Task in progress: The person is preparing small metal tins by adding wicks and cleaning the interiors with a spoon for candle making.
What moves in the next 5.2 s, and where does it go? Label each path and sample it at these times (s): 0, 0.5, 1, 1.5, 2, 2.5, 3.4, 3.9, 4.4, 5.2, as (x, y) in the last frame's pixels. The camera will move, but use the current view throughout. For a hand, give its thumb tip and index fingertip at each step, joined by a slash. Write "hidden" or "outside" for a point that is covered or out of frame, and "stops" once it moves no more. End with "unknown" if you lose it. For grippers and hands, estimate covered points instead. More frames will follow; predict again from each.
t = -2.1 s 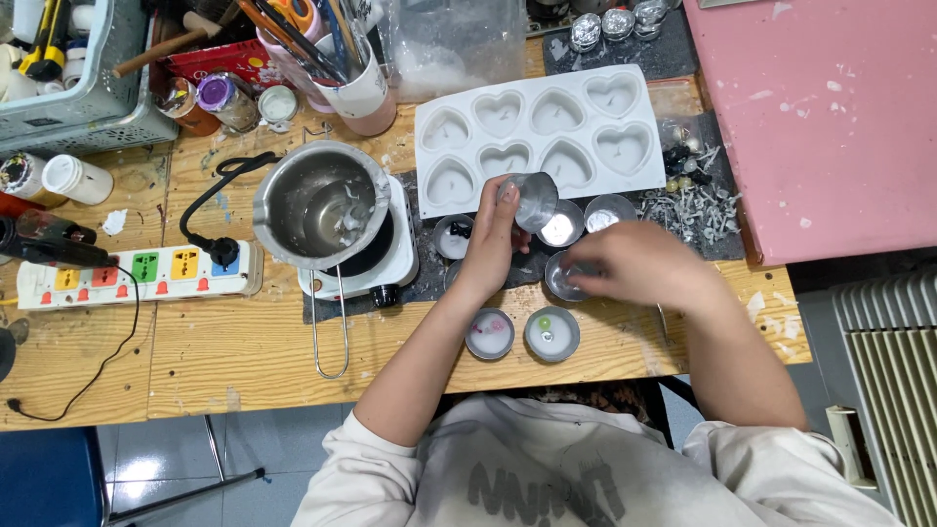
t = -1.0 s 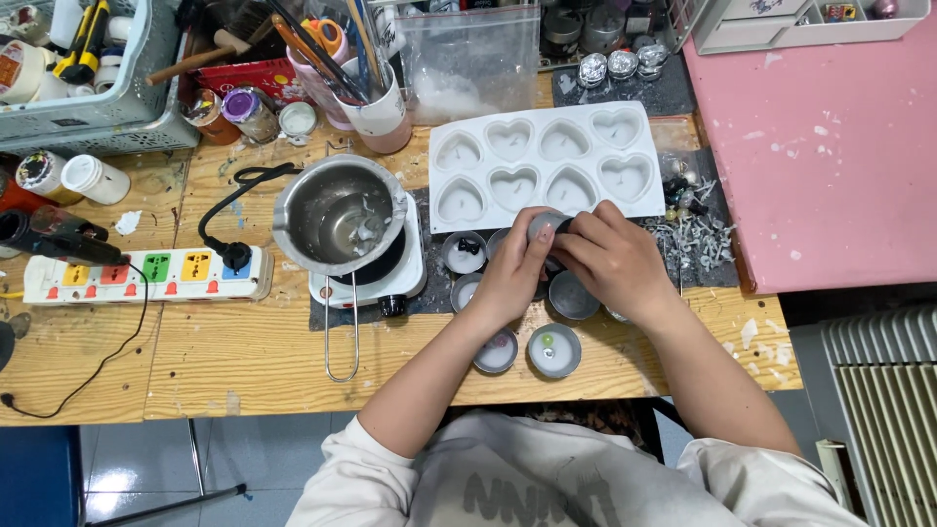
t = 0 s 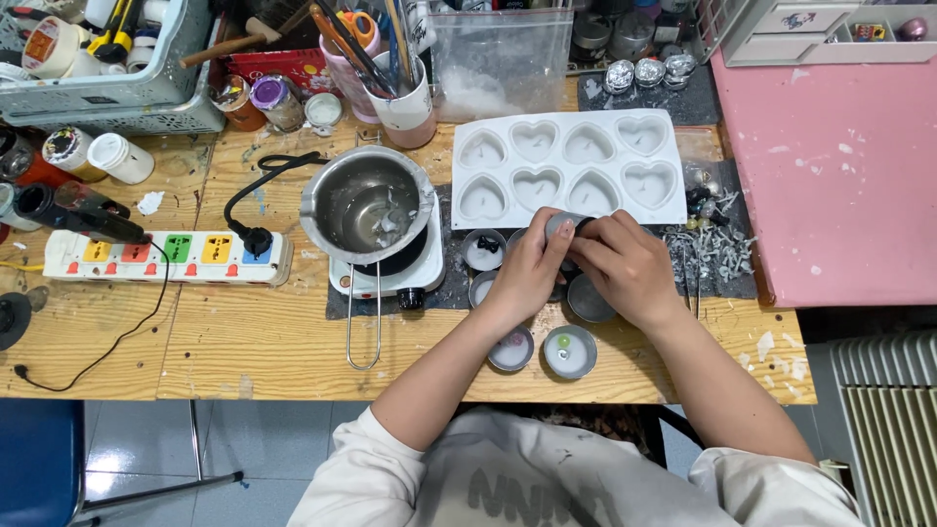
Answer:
small metal tin: (565, 228) (563, 226) (557, 234) (558, 236) (550, 238) (551, 237) (560, 240) (553, 238) stops
left hand: (570, 223)/(571, 224) (569, 222)/(569, 231) (569, 224)/(579, 233) (570, 226)/(580, 239) (562, 223)/(575, 239) (558, 222)/(571, 243) (554, 225)/(568, 240) (554, 222)/(563, 242) (563, 229)/(560, 233) (560, 238)/(557, 233)
right hand: (576, 256)/(572, 242) (573, 249)/(574, 238) (566, 259)/(570, 242) (568, 259)/(571, 243) (559, 263)/(563, 248) (561, 255)/(562, 243) (565, 270)/(567, 259) (560, 259)/(564, 248) (562, 264)/(567, 247) (561, 274)/(567, 255)

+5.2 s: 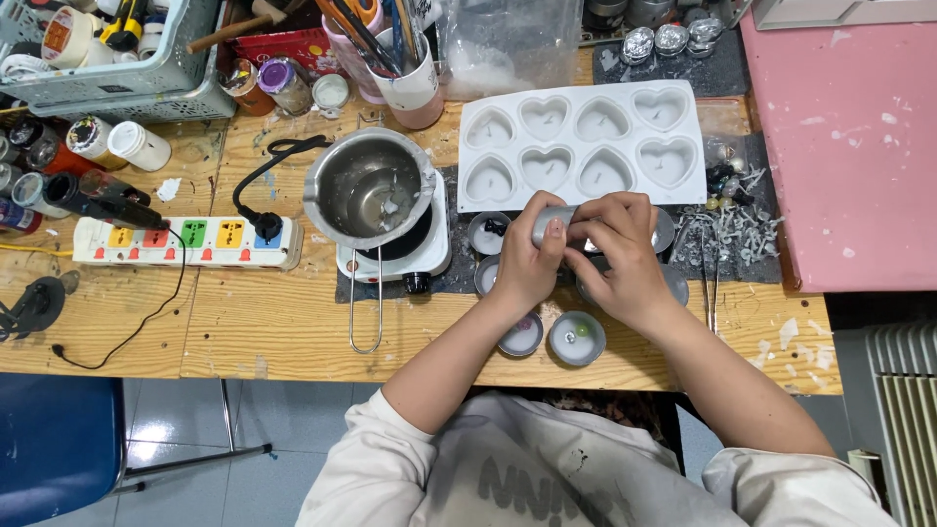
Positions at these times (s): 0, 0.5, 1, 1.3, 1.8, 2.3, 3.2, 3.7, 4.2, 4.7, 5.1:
small metal tin: (555, 225) (546, 227) (568, 230) (571, 228) (581, 233) (570, 237) (583, 241) (587, 240) (573, 238) (579, 236) (551, 212)
left hand: (563, 220)/(562, 215) (515, 205)/(557, 203) (554, 228)/(577, 218) (560, 224)/(580, 218) (558, 211)/(577, 222) (557, 230)/(571, 214) (556, 221)/(582, 213) (560, 220)/(580, 214) (535, 212)/(577, 204) (568, 223)/(572, 208) (514, 184)/(554, 194)
right hand: (565, 257)/(572, 237) (581, 244)/(601, 232) (566, 257)/(569, 243) (568, 250)/(573, 241) (564, 262)/(570, 251) (566, 255)/(568, 193) (570, 253)/(567, 209) (573, 255)/(562, 210) (581, 247)/(566, 196) (585, 256)/(596, 237) (712, 161)/(721, 153)

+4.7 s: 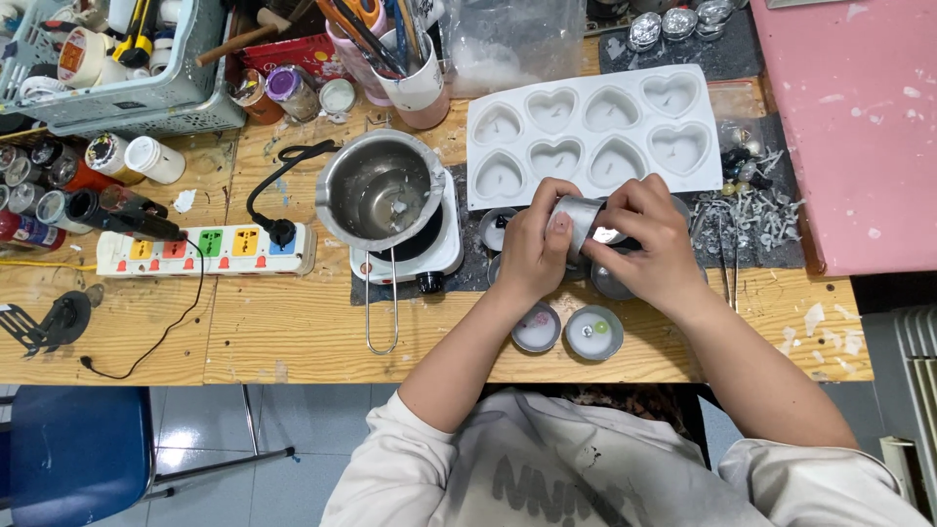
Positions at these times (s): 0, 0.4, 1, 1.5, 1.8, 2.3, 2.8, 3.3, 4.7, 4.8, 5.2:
small metal tin: (580, 225) (552, 203) (553, 200) (584, 222) (579, 224) (560, 204) (552, 199) (552, 201) (536, 195) (536, 197) (535, 205)
metal spoon: hidden (708, 317) (708, 317) (708, 317) (708, 317) (708, 317) (708, 317) (716, 232) (561, 201) (548, 205) (525, 206)
left hand: (568, 213)/(572, 197) (514, 177)/(555, 184) (519, 172)/(568, 186) (562, 198)/(581, 198) (572, 206)/(577, 198) (526, 175)/(562, 184) (519, 170)/(566, 185) (517, 170)/(568, 185) (485, 187)/(536, 168) (486, 191)/(534, 167) (490, 197)/(535, 177)
right hand: (587, 245)/(597, 225) (712, 144)/(720, 136) (721, 144)/(729, 138) (589, 231)/(597, 215) (591, 233)/(607, 224) (696, 154)/(704, 150) (705, 226)/(708, 198) (747, 175)/(747, 160) (619, 201)/(600, 177) (607, 205)/(587, 176) (604, 214)/(595, 200)

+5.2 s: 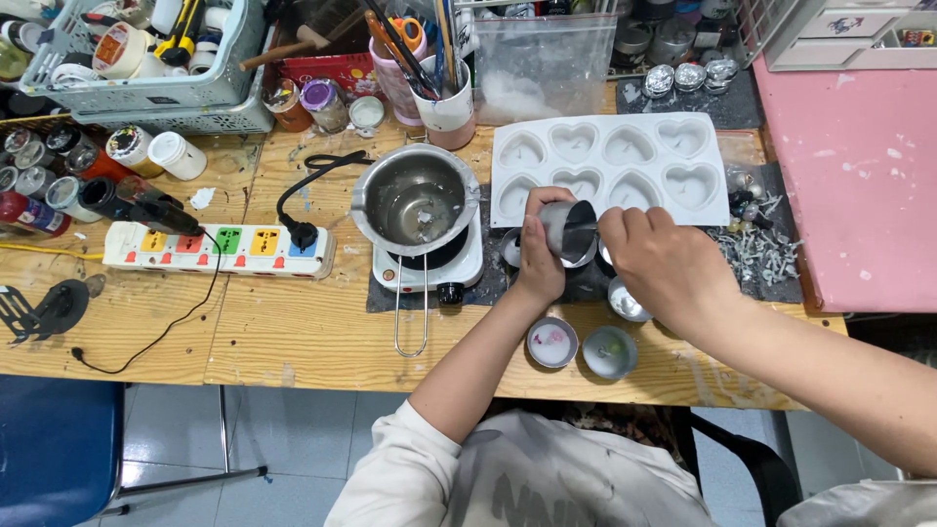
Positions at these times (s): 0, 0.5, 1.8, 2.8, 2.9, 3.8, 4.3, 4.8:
small metal tin: (568, 230) (563, 226) (561, 204) (548, 213) (551, 216) (566, 220) (562, 220) (573, 215)
metal spoon: (584, 227) (572, 231) (558, 205) (539, 208) (549, 224) (556, 230) (553, 219) (550, 208)
left hand: (528, 219)/(568, 203) (520, 210)/(565, 202) (516, 191)/(559, 188) (507, 191)/(558, 193) (509, 196)/(557, 189) (533, 189)/(576, 203) (526, 198)/(570, 202) (541, 192)/(578, 192)
right hand: (638, 244)/(631, 229) (614, 248)/(607, 237) (567, 202)/(589, 232) (592, 205)/(606, 197) (616, 220)/(616, 217) (600, 240)/(603, 235) (602, 251)/(599, 246) (596, 238)/(605, 239)

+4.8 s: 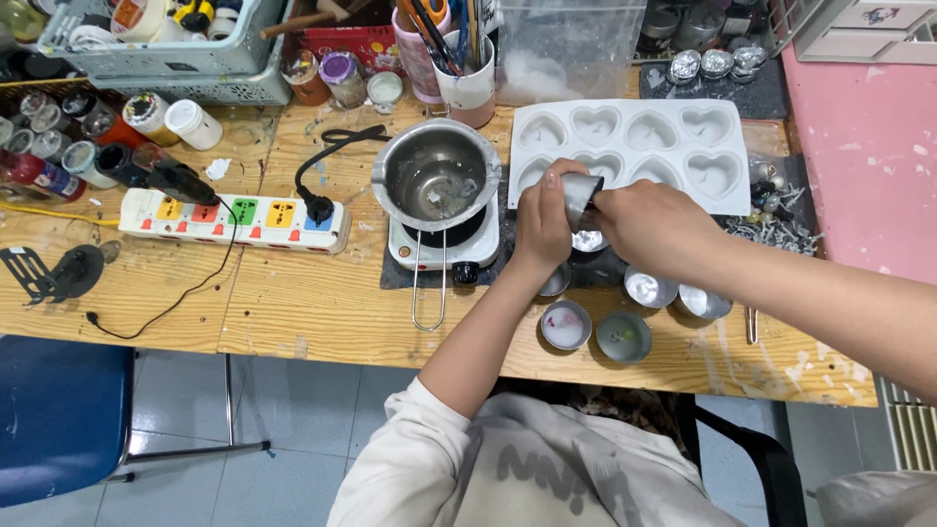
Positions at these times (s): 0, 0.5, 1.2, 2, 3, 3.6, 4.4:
small metal tin: (581, 198) (564, 182) (575, 194) (578, 192) (565, 202) (572, 205) (581, 212)
metal spoon: (565, 184) (564, 172) (505, 112) (595, 175) (569, 195) (576, 205) (584, 218)
left hand: (550, 173)/(587, 176) (519, 174)/(556, 172) (539, 164)/(586, 173) (541, 190)/(574, 163) (529, 181)/(571, 177) (541, 182)/(579, 184) (553, 175)/(590, 196)
right hand: (602, 223)/(611, 224) (568, 172)/(592, 194) (507, 122)/(554, 109) (649, 196)/(645, 184) (611, 215)/(608, 202) (616, 226)/(614, 219) (606, 231)/(616, 231)

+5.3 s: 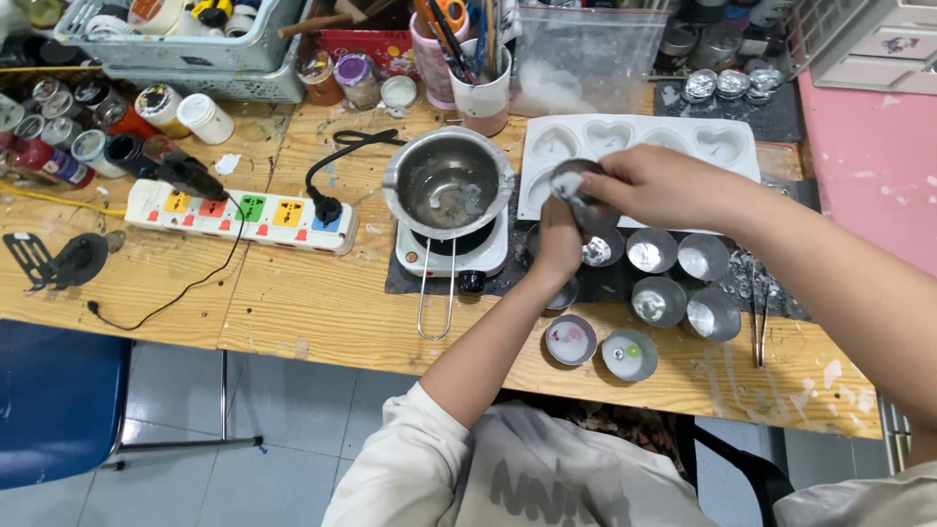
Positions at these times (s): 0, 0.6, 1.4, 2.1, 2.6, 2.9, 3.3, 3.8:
small metal tin: (589, 199) (596, 204) (607, 211) (597, 202) (600, 217) stops
metal spoon: (574, 184) (503, 141) (645, 188) (602, 200) hidden hidden hidden hidden
left hand: (558, 188)/(588, 198) (586, 189)/(605, 218) (576, 178)/(613, 182) (558, 184)/(592, 178) (577, 186)/(611, 197) (570, 191)/(608, 197) (582, 176)/(612, 192) (576, 186)/(608, 199)
right hand: (581, 186)/(603, 203) (502, 164)/(549, 151) (675, 194)/(700, 197) (652, 223)/(651, 214) (642, 235)/(641, 227) (639, 240)/(638, 236) (636, 236)/(638, 227) (638, 239)/(636, 236)

